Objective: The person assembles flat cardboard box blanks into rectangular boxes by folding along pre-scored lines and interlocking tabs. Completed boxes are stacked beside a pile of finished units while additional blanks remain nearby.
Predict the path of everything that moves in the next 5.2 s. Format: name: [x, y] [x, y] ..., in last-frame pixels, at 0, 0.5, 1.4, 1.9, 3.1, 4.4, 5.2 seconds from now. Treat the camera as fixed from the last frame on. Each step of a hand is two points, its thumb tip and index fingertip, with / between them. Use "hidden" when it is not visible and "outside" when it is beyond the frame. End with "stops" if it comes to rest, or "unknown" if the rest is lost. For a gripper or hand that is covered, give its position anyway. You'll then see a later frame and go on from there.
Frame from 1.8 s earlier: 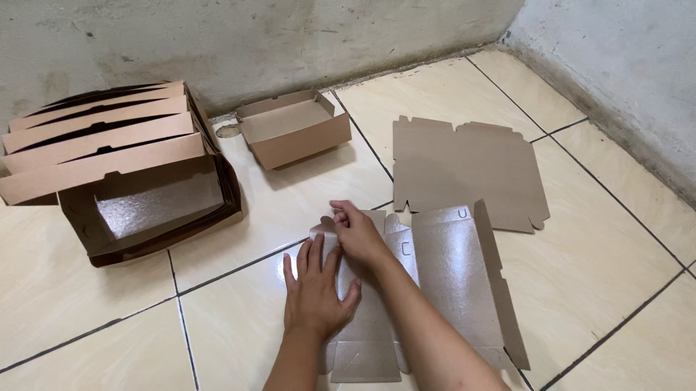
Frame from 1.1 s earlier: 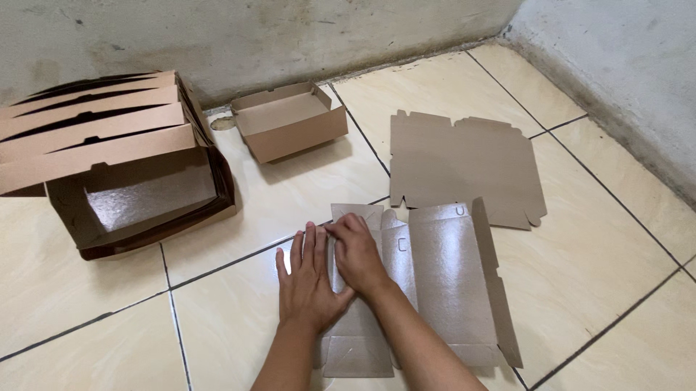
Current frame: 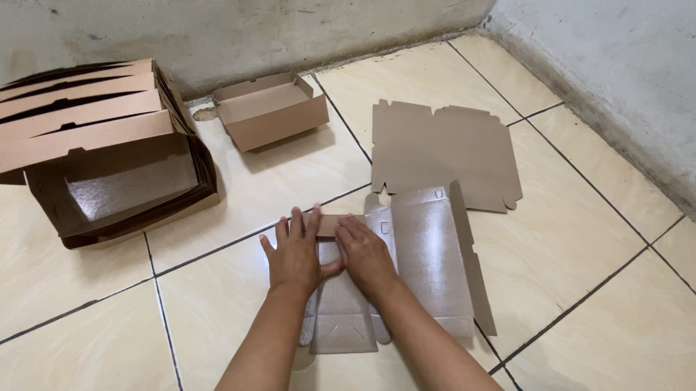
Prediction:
brown cardboard box blank with glossy lining: [389, 269] [389, 271] [355, 279] [356, 274] [334, 279] [299, 287] [300, 284]
left hand: [342, 270]/[315, 208] [345, 271]/[322, 214] [319, 268]/[318, 205] [328, 247]/[339, 208] [370, 244]/[379, 221] [371, 267]/[372, 243] [382, 268]/[391, 232]
right hand: [340, 238]/[338, 226] [352, 235]/[341, 212] [368, 228]/[360, 224] [380, 228]/[365, 219] [392, 250]/[387, 226] [402, 245]/[400, 241] [407, 257]/[404, 245]

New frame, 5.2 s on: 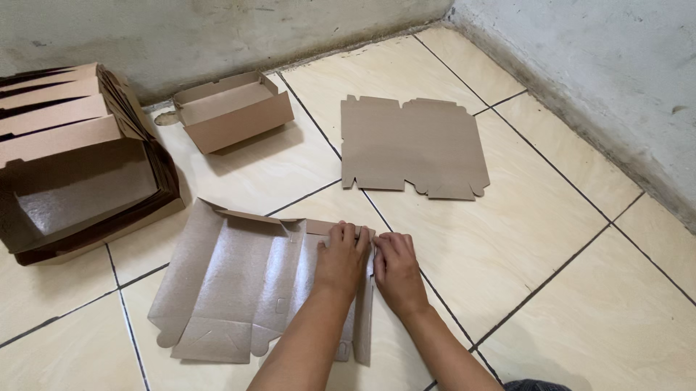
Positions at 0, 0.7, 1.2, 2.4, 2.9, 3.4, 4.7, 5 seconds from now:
brown cardboard box blank with glossy lining: [272, 286] [281, 300] [371, 275] [373, 266] [373, 267] [371, 263] [373, 265] [377, 269]
left hand: [355, 263]/[363, 227] [353, 257]/[361, 228] [309, 244]/[285, 260] [298, 247]/[291, 231] [300, 248]/[292, 224] [295, 251]/[295, 210] [310, 243]/[310, 219] [319, 241]/[324, 220]
right hand: [378, 251]/[374, 239] [387, 250]/[375, 231] [368, 255]/[375, 239] [307, 201]/[301, 195] [306, 223]/[296, 215] [322, 220]/[322, 200] [334, 233]/[323, 208] [365, 238]/[346, 210]

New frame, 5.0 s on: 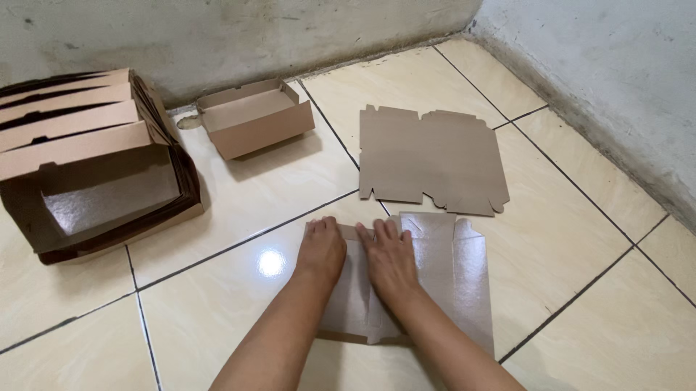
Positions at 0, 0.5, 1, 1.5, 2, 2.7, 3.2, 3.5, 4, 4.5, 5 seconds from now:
brown cardboard box blank with glossy lining: [391, 282] [380, 283] [380, 286] [377, 288] [346, 291] [340, 288] [338, 289] [321, 287] [297, 281] [297, 281] [292, 277]
left hand: [334, 252]/[338, 231] [341, 266]/[366, 231] [341, 263]/[366, 229] [346, 266]/[365, 229] [346, 265]/[350, 253] [354, 268]/[368, 239] [362, 271]/[366, 242] [368, 268]/[361, 238] [358, 258]/[359, 238] [361, 268]/[364, 238] [362, 259]/[373, 231]
right hand: [380, 251]/[362, 221] [396, 231]/[396, 218] [392, 253]/[380, 237] [417, 258]/[399, 244] [389, 254]/[398, 219] [392, 278]/[384, 247] [424, 267]/[410, 247] [408, 261]/[417, 231] [385, 230]/[377, 212] [386, 243]/[383, 240] [395, 258]/[382, 235]

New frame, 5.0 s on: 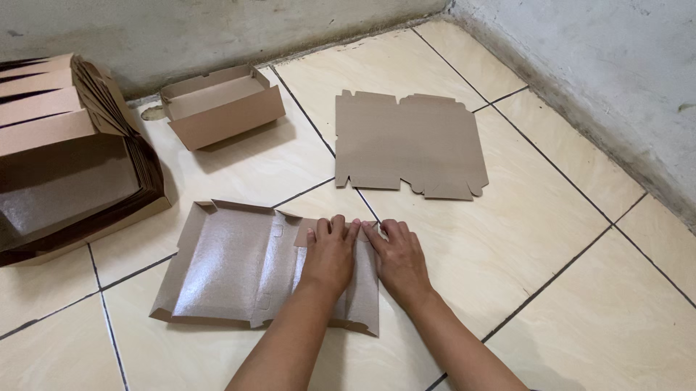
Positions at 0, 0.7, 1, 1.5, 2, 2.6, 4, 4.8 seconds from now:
brown cardboard box blank with glossy lining: [272, 269] [271, 268] [271, 268] [302, 176] [334, 179] [330, 195] [318, 199] [360, 261]
left hand: [345, 249]/[356, 219] [342, 251]/[356, 220] [323, 247]/[318, 224] [338, 194]/[339, 201] [364, 210]/[358, 229] [354, 206]/[368, 219] [365, 189]/[360, 202] [357, 158]/[374, 135]
right hand: [378, 247]/[364, 224] [395, 238]/[381, 219] [376, 231]/[384, 205] [385, 237]/[375, 217] [394, 223]/[401, 235] [395, 219]/[407, 229] [406, 222]/[410, 194] [467, 181]/[473, 157]

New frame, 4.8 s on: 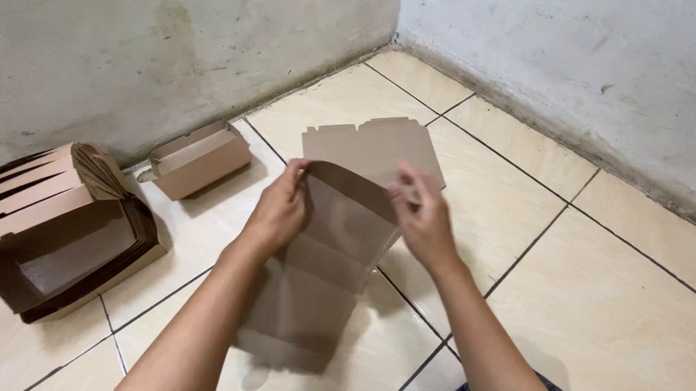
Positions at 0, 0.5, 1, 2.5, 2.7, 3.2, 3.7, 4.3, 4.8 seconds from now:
brown cardboard box blank with glossy lining: [318, 266] [345, 260] [306, 254] [293, 261] [298, 264] [318, 265] [309, 260] [325, 256] [317, 241]
left hand: [301, 182]/[314, 161] [307, 181]/[281, 175] [337, 210]/[334, 215] [346, 208]/[348, 215] [346, 208]/[348, 214] [325, 196]/[328, 193] [330, 194]/[327, 191] [321, 196]/[322, 196] [327, 191]/[332, 192]
right hand: [389, 184]/[399, 164] [355, 209]/[391, 182] [362, 202]/[363, 180] [361, 205]/[362, 208] [355, 204]/[360, 197] [329, 250]/[343, 200] [332, 258]/[337, 238] [353, 222]/[348, 214] [354, 214]/[354, 216]

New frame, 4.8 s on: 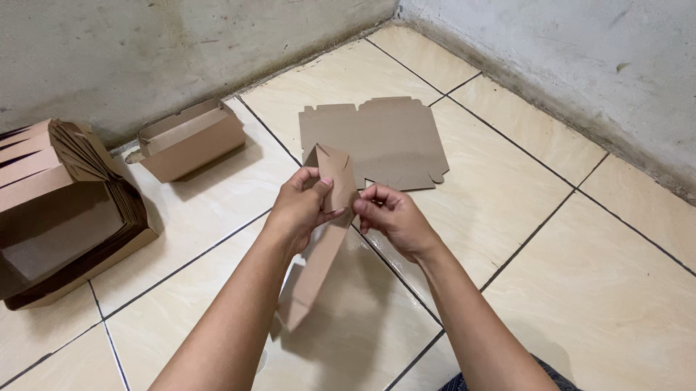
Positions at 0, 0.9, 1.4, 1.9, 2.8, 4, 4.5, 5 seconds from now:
brown cardboard box blank with glossy lining: [318, 230] [324, 220] [320, 216] [313, 236] [305, 158] [348, 194] [337, 199] [321, 200]
left hand: [328, 178]/[332, 179] [331, 183]/[335, 196] [338, 179]/[342, 185] [351, 184]/[350, 195] [299, 152]/[298, 147] [358, 228]/[363, 238] [353, 218]/[355, 236] [347, 210]/[353, 225]
right hand: [357, 203]/[356, 205] [364, 192]/[370, 203] [365, 187]/[373, 187] [352, 206]/[354, 191] [393, 188]/[389, 165] [377, 185]/[382, 189] [375, 214]/[383, 215] [365, 209]/[371, 210]

